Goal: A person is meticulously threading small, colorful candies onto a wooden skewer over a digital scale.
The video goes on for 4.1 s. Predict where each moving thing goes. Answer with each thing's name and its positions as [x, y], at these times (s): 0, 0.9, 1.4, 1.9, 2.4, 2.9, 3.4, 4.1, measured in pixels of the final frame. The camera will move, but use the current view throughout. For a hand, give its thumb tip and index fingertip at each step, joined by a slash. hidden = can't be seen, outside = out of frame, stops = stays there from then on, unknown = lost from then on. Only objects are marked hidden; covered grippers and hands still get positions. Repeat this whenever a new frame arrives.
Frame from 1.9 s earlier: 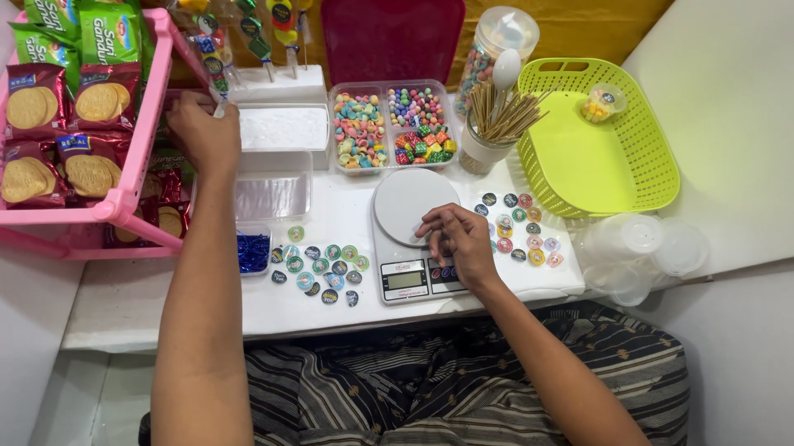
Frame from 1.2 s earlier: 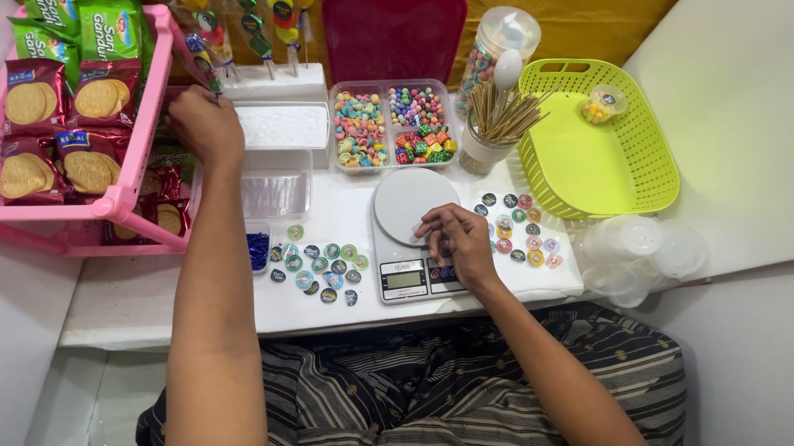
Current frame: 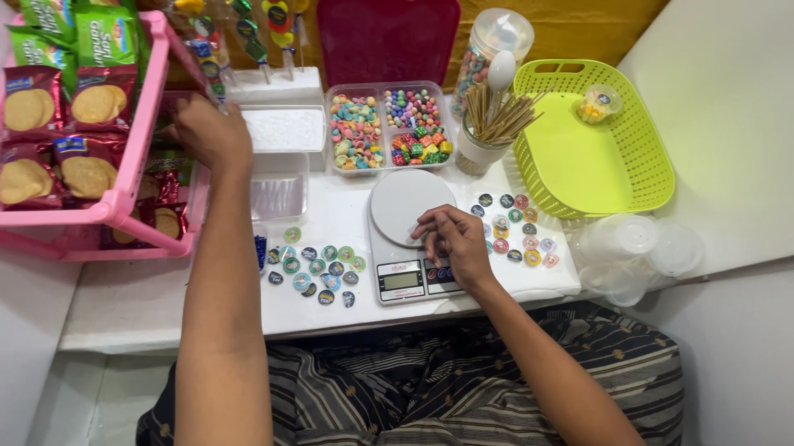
wooden skewer: hidden hidden hidden [555, 132] [594, 164] [505, 199] [434, 197] [444, 199]
left hand: [232, 109]/[214, 109] [442, 275]/[419, 240] [441, 272]/[419, 239] [438, 272]/[418, 238] [434, 272]/[417, 239] [435, 271]/[419, 239] [434, 270]/[420, 244] [406, 155]/[402, 150]
right hand: [439, 211]/[421, 221] [476, 192]/[467, 188] [500, 178]/[507, 143] [541, 162]/[567, 121] [614, 160]/[646, 144] [504, 181]/[503, 181] [447, 222]/[443, 213] [455, 221]/[451, 212]

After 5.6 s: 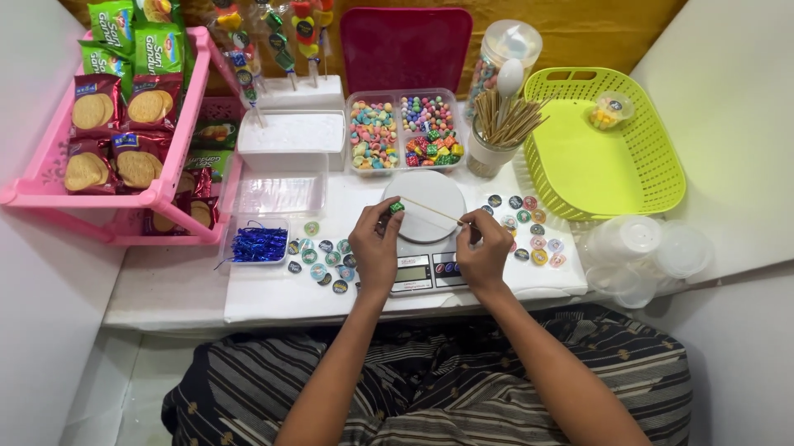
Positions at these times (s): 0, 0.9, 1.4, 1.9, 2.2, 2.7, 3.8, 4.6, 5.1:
wooden skewer: [432, 211] [433, 219] [433, 216] [428, 213] [428, 212] [427, 207] [428, 208] [439, 200] [441, 197]
green dice-shaped candy: [396, 208] [396, 206] [404, 204] [415, 205] [419, 207] [421, 203] [420, 202] [436, 194] [436, 191]
left hand: [401, 211]/[399, 199] [402, 212]/[393, 195] [407, 215]/[399, 192] [420, 218]/[411, 193] [422, 220]/[415, 194] [423, 220]/[416, 190] [421, 219]/[414, 191] [401, 169]/[405, 157] [404, 161]/[404, 153]

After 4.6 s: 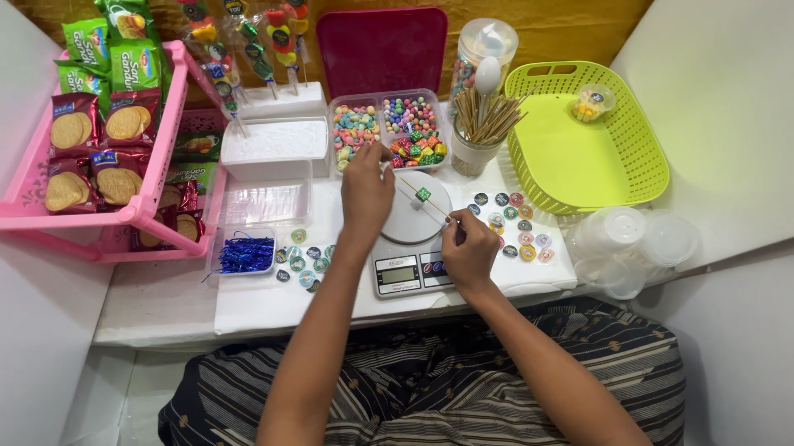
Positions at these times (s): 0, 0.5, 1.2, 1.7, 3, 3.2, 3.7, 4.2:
wooden skewer: [427, 201] [428, 198] [428, 197] [429, 198] [413, 220] stops
green dice-shaped candy: [423, 195] [424, 191] [423, 192] [424, 191] [408, 217] stops
left hand: [387, 171]/[391, 159] [392, 162]/[391, 155] [394, 157]/[402, 156] [389, 154]/[398, 150] [377, 211]/[378, 197] [384, 216]/[386, 203] [369, 219]/[379, 205] [371, 219]/[378, 206]

